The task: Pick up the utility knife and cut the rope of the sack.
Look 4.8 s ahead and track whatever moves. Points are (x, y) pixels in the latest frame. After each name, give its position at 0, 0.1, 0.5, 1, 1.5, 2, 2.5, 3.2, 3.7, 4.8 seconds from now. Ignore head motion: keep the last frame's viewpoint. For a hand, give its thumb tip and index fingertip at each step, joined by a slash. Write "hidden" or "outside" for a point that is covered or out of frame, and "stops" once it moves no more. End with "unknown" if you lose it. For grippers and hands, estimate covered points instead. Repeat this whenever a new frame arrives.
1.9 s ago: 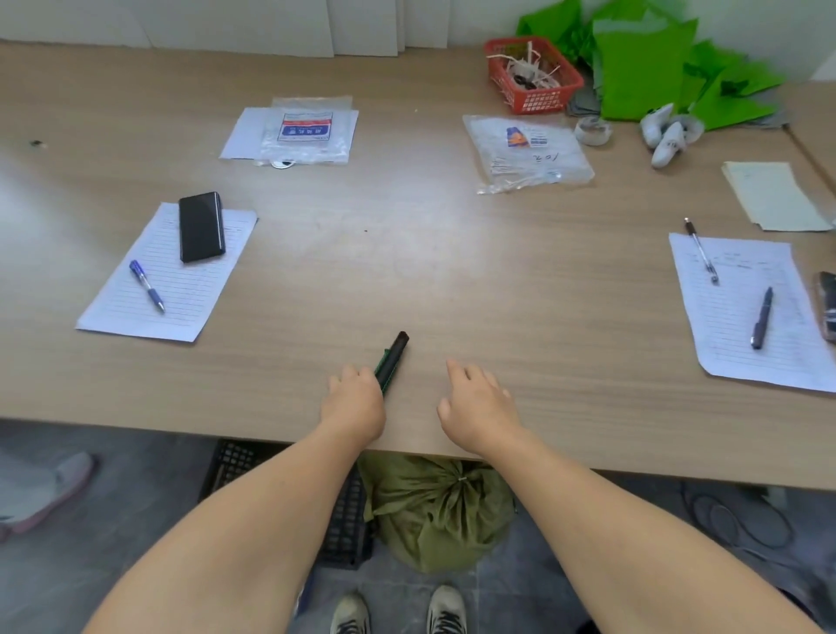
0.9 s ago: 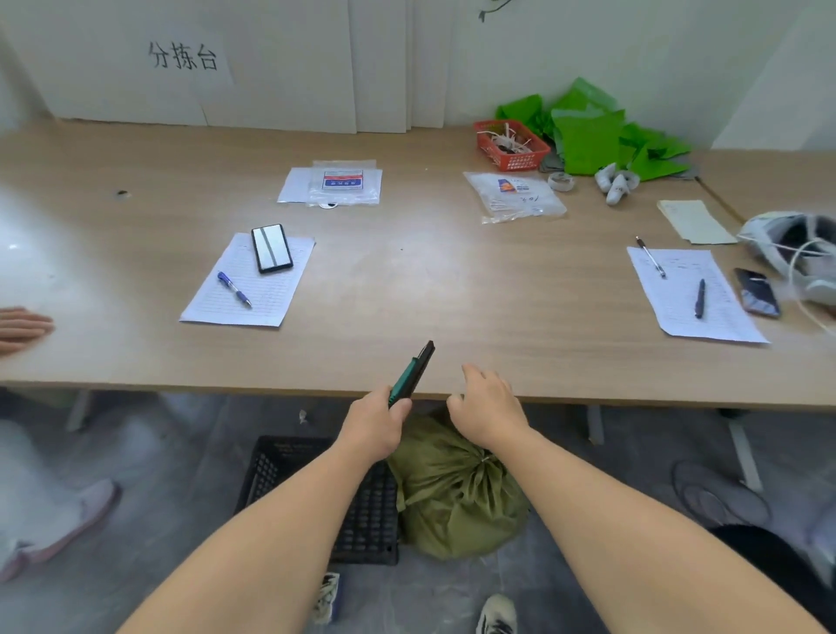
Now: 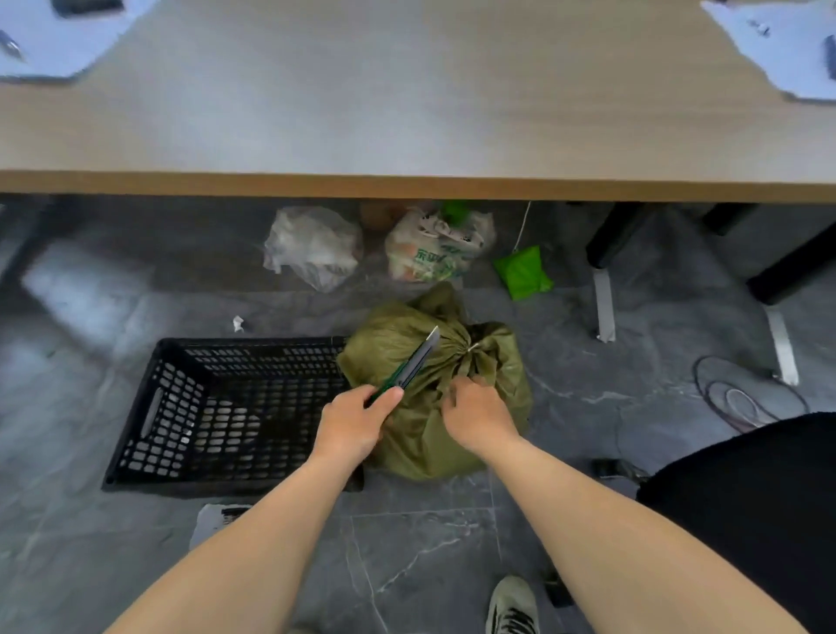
black and green utility knife: (402, 373) (405, 369) (395, 370) (408, 367) (413, 385) (418, 391) (415, 399) (414, 388) (413, 389) (414, 381)
olive green woven sack: (434, 399) (434, 399) (435, 403) (436, 403) (441, 405) (442, 411) (443, 414) (442, 411) stops
left hand: (402, 387)/(394, 415) (406, 382)/(403, 402) (398, 380)/(398, 392) (407, 380)/(406, 383) (407, 394)/(413, 371) (407, 390)/(422, 382) (410, 396)/(424, 391) (404, 391)/(416, 379) (403, 392)/(413, 377) (409, 386)/(413, 368)
right hand: (449, 393)/(453, 393) (455, 380)/(459, 375) (451, 363)/(461, 324) (443, 335)/(444, 337) (464, 327)/(459, 324) (461, 331)/(455, 329) (461, 330)/(455, 332) (458, 344)/(449, 342) (441, 344)/(444, 337) (445, 345)/(449, 340)

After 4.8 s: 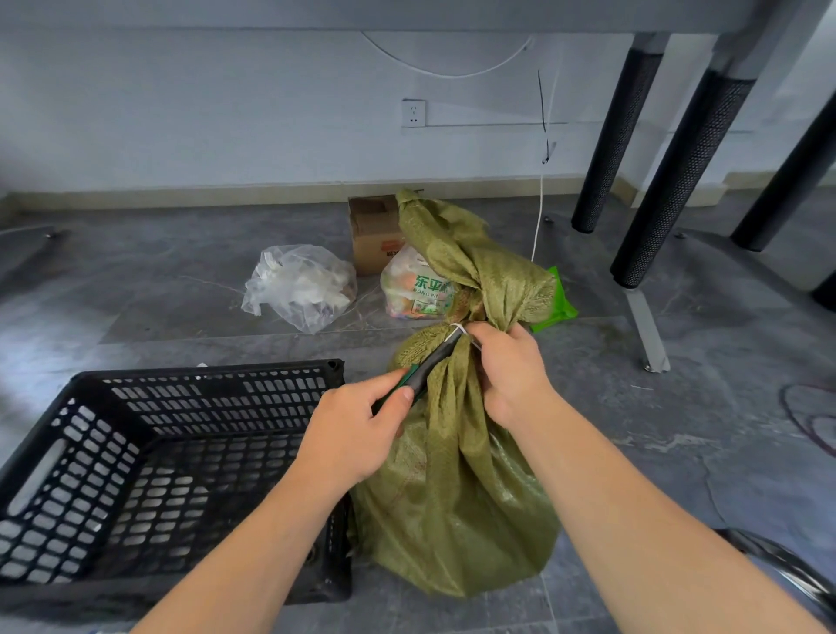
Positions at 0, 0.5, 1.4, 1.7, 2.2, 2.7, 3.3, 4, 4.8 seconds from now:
black and green utility knife: (415, 376) (403, 383) (399, 384) (405, 373) (408, 369) (399, 363) (414, 372) (412, 361) (400, 358)
left hand: (407, 384)/(412, 361) (392, 380)/(411, 370) (389, 381)/(405, 370) (390, 383)/(403, 358) (393, 375)/(398, 351) (388, 362)/(402, 369) (422, 391)/(410, 366) (430, 375)/(435, 379) (412, 371)/(411, 371)
right hand: (460, 328)/(464, 322) (468, 298)/(475, 303) (456, 304)/(464, 300) (458, 312)/(462, 303) (457, 310)/(458, 299) (449, 302)/(450, 295) (453, 315)/(448, 304) (444, 298)/(442, 298) (445, 311)/(440, 311)

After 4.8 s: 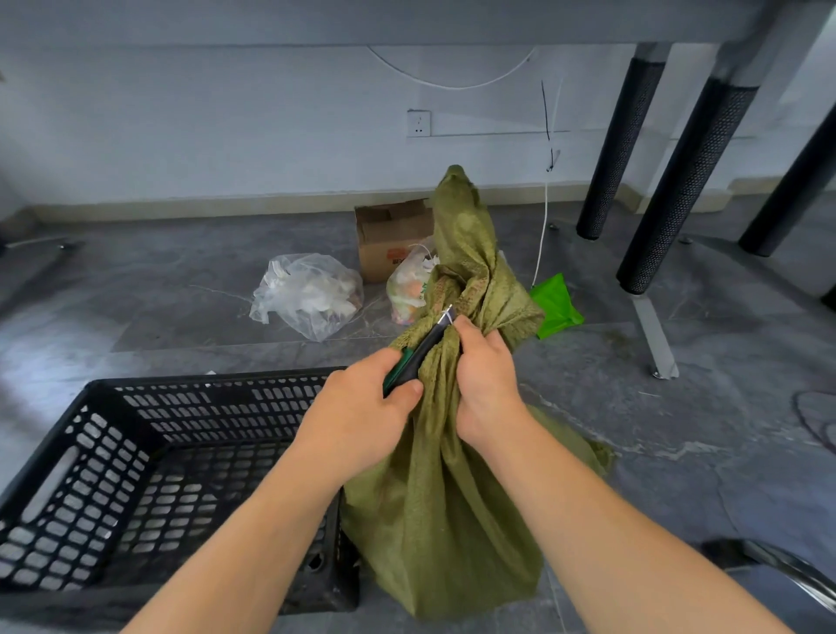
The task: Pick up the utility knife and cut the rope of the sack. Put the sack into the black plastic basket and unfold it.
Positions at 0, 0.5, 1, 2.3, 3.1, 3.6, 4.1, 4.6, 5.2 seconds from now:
black and green utility knife: (409, 365) (403, 321) (398, 344) (392, 379) (130, 416) outside outside outside outside
olive green woven sack: (447, 451) (430, 458) (468, 441) stops
white tie cord: (448, 314) (448, 314) (448, 314) (505, 277) (244, 358) outside outside hidden hidden
left hand: (420, 377)/(420, 377) (410, 334)/(418, 339) (414, 361)/(418, 365) (395, 393)/(415, 337) (219, 377)/(233, 360) outside outside outside outside
right hand: (453, 318)/(447, 318) (446, 317)/(440, 317) (466, 320)/(463, 313) (513, 269)/(507, 265) (281, 352)/(265, 345) (45, 633)/outside outside outside outside

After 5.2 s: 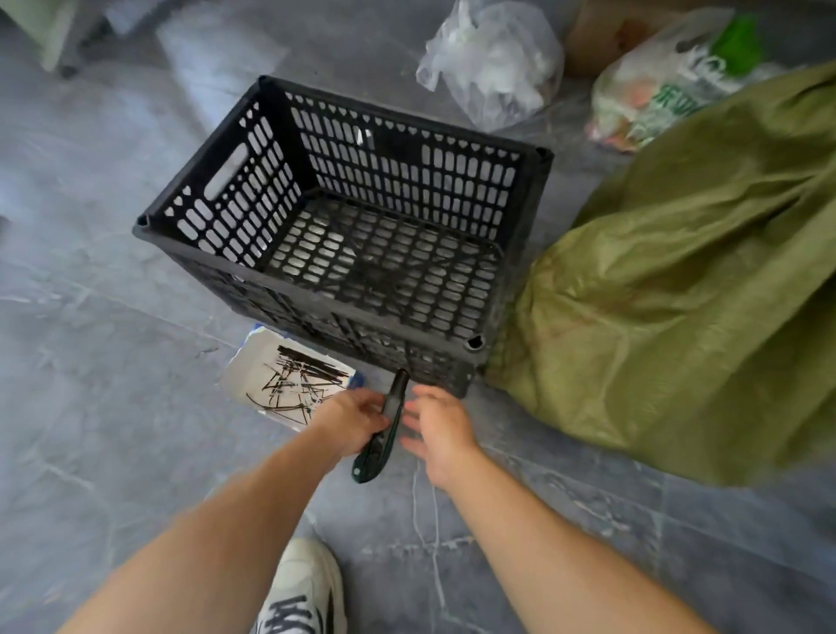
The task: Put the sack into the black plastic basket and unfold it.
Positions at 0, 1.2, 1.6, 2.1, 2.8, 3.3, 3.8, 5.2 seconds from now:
black and green utility knife: (383, 426) (402, 464) (406, 451) stops
olive green woven sack: (692, 288) (692, 288) (692, 288) (692, 288) (724, 318) outside hidden outside
left hand: (387, 424)/(388, 411) (413, 419)/(412, 410) (524, 375)/(516, 379) (652, 221)/(618, 185) (624, 290)/(608, 292) (780, 84)/(739, 130) unknown
right hand: (415, 406)/(404, 390) (459, 396)/(451, 398) (577, 294)/(555, 303) outside outside outside unknown

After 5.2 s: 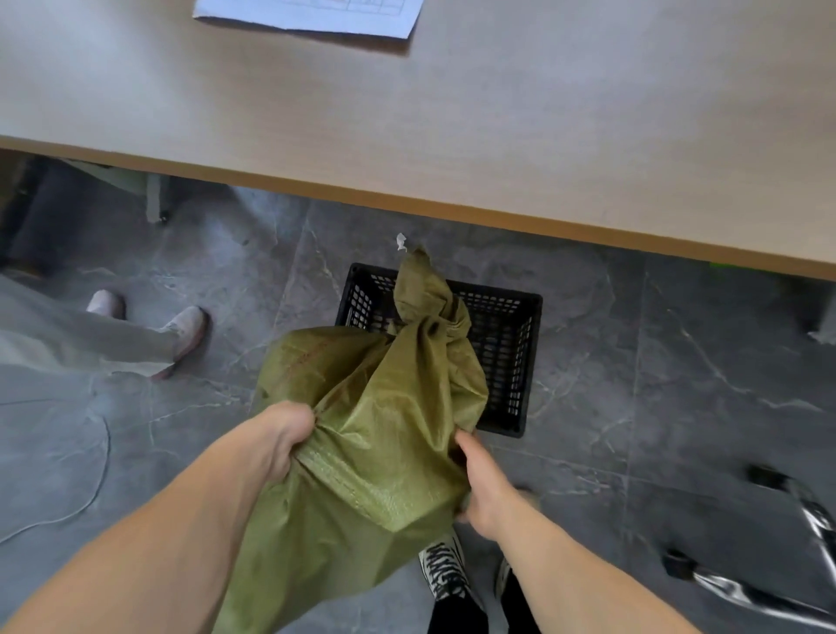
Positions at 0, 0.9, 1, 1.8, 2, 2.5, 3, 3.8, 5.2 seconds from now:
olive green woven sack: (366, 451) (406, 445) (411, 443) (408, 473) (415, 459) (410, 403) (420, 395) (426, 420) (322, 476)
left hand: (314, 420)/(325, 441) (350, 390)/(351, 395) (359, 393)/(359, 399) (331, 520)/(317, 475) (310, 511)/(306, 465) (270, 373)/(269, 365) (290, 359)/(287, 355) (216, 369)/(229, 369) (2, 262)/(11, 269)
right hand: (449, 423)/(448, 424) (490, 423)/(483, 437) (487, 433)/(469, 442) (484, 432)/(458, 439) (488, 391)/(480, 403) (500, 360)/(520, 346) (539, 417)/(580, 416) (628, 377)/(613, 372) (745, 351)/(725, 328)

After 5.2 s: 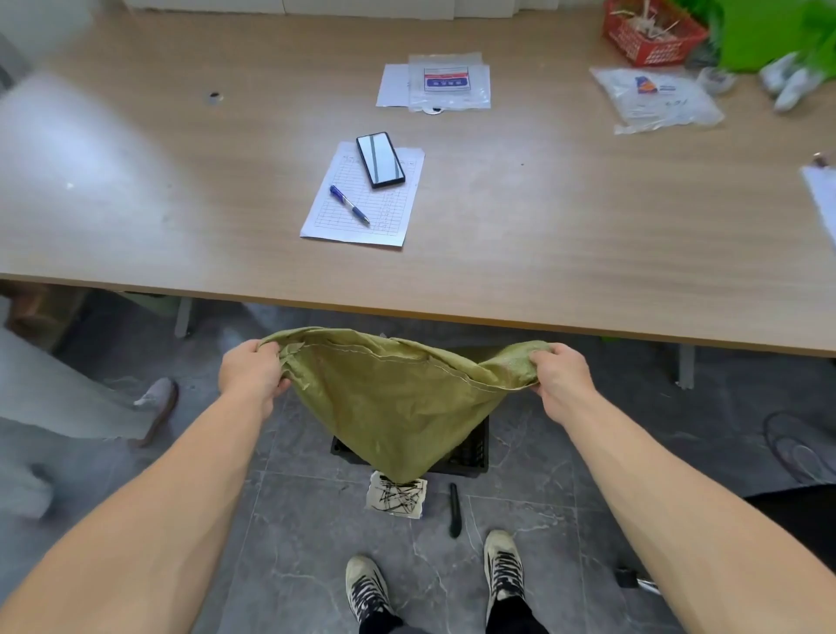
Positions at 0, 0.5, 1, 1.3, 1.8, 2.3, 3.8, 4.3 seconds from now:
olive green woven sack: (398, 399) (396, 394) (398, 377) (398, 372) (400, 356) (399, 351) (399, 341) (399, 338)
left hand: (272, 342)/(284, 342) (262, 331)/(276, 330) (254, 306)/(272, 311) (263, 296)/(276, 301) (268, 275)/(282, 272) (244, 270)/(252, 260) (246, 238)/(249, 231) (232, 233)/(235, 222)
right hand: (534, 355)/(525, 348) (540, 345)/(531, 335) (538, 323)/(527, 316) (533, 315)/(522, 305) (533, 299)/(523, 291) (539, 289)/(533, 282) (541, 265)/(529, 258) (540, 259)/(533, 249)

